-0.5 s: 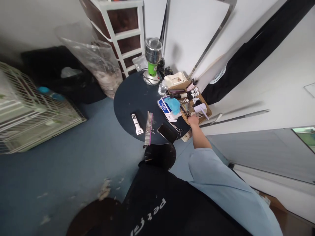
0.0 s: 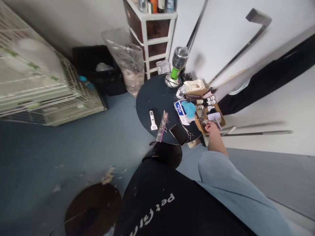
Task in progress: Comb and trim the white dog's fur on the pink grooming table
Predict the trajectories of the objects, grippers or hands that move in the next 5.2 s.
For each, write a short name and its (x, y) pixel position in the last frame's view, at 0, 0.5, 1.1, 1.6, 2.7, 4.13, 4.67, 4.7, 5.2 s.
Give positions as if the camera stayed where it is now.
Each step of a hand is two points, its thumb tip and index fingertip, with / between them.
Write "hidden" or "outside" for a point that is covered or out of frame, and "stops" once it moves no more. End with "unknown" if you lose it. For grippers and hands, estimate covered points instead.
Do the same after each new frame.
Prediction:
curved grooming scissors: (169, 139) (113, 175) outside outside outside outside outside outside outside

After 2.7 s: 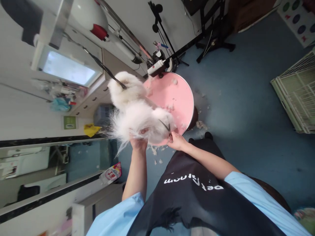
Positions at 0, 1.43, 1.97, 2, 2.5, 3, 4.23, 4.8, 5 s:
curved grooming scissors: (168, 131) (171, 133) (168, 130) (169, 130) (169, 128) (171, 129) (174, 135) (169, 135) (168, 133)
left hand: (127, 125)/(137, 131) (128, 126)/(138, 128) (128, 128)/(138, 130) (128, 128)/(138, 130) (128, 128)/(137, 130) (128, 128)/(137, 128) (126, 126)/(136, 130) (123, 120)/(136, 125) (124, 117)/(135, 124)
right hand: (171, 142)/(169, 137) (169, 145)/(170, 141) (171, 142)/(170, 138) (171, 142)/(170, 137) (172, 140)/(172, 137) (173, 141)/(172, 137) (172, 145)/(171, 140) (164, 145)/(166, 140) (165, 141)/(165, 137)

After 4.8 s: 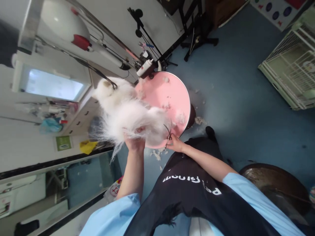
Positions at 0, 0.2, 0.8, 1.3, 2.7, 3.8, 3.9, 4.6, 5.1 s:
curved grooming scissors: (169, 134) (168, 133) (166, 130) (165, 126) (163, 129) (169, 123) (167, 125) (168, 121) (168, 123)
right hand: (167, 145)/(168, 139) (167, 141)/(166, 137) (171, 134)/(168, 131) (172, 133)/(169, 128) (171, 140)/(167, 134) (174, 135)/(173, 133) (174, 136)/(173, 134) (179, 129)/(176, 128) (178, 132)/(175, 129)

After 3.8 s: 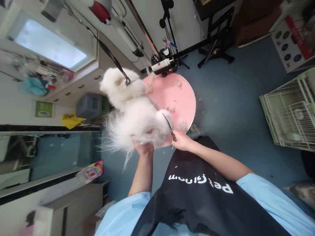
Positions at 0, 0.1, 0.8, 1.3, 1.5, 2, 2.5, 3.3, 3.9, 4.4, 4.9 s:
left hand: (128, 132)/(138, 128) (128, 132)/(140, 128) (132, 141)/(141, 132) (128, 147)/(141, 135) (128, 146)/(139, 135) (128, 144)/(137, 134) (128, 144)/(136, 134) (127, 145)/(136, 134) (128, 141)/(138, 134) (127, 143)/(137, 137) (127, 144)/(137, 136)
right hand: (173, 142)/(171, 140) (172, 144)/(172, 140) (179, 138)/(177, 136) (177, 140)/(175, 136) (177, 140)/(175, 137) (177, 143)/(175, 139) (176, 144)/(174, 140) (174, 145)/(173, 140) (173, 146)/(173, 140) (175, 146)/(174, 140) (175, 142)/(173, 137)

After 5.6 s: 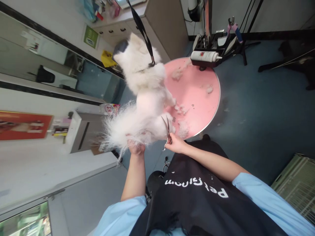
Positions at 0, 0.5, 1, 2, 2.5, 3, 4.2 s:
fluffy white dog: (149, 101) (149, 101) (148, 100) (148, 100) (149, 100) (149, 100) (147, 111)
curved grooming scissors: (168, 131) (169, 131) (171, 132) (172, 134) (173, 136) (170, 137) (161, 127)
left hand: (123, 132)/(137, 127) (122, 131)/(135, 126) (122, 131)/(134, 125) (122, 131)/(135, 127) (123, 130)/(135, 127) (125, 127)/(135, 121) (129, 115)/(141, 114)
right hand: (168, 145)/(169, 141) (169, 144)/(168, 140) (169, 146)/(169, 141) (170, 147)/(171, 141) (168, 148)/(171, 142) (165, 149)/(167, 144) (158, 134)/(160, 129)

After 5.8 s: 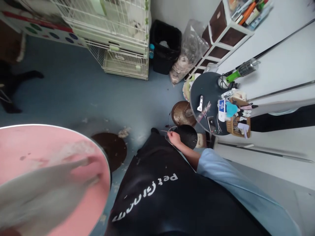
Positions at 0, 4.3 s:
black smartphone: (212, 125) outside
right hand: (168, 133)/(168, 136) (32, 139)/outside

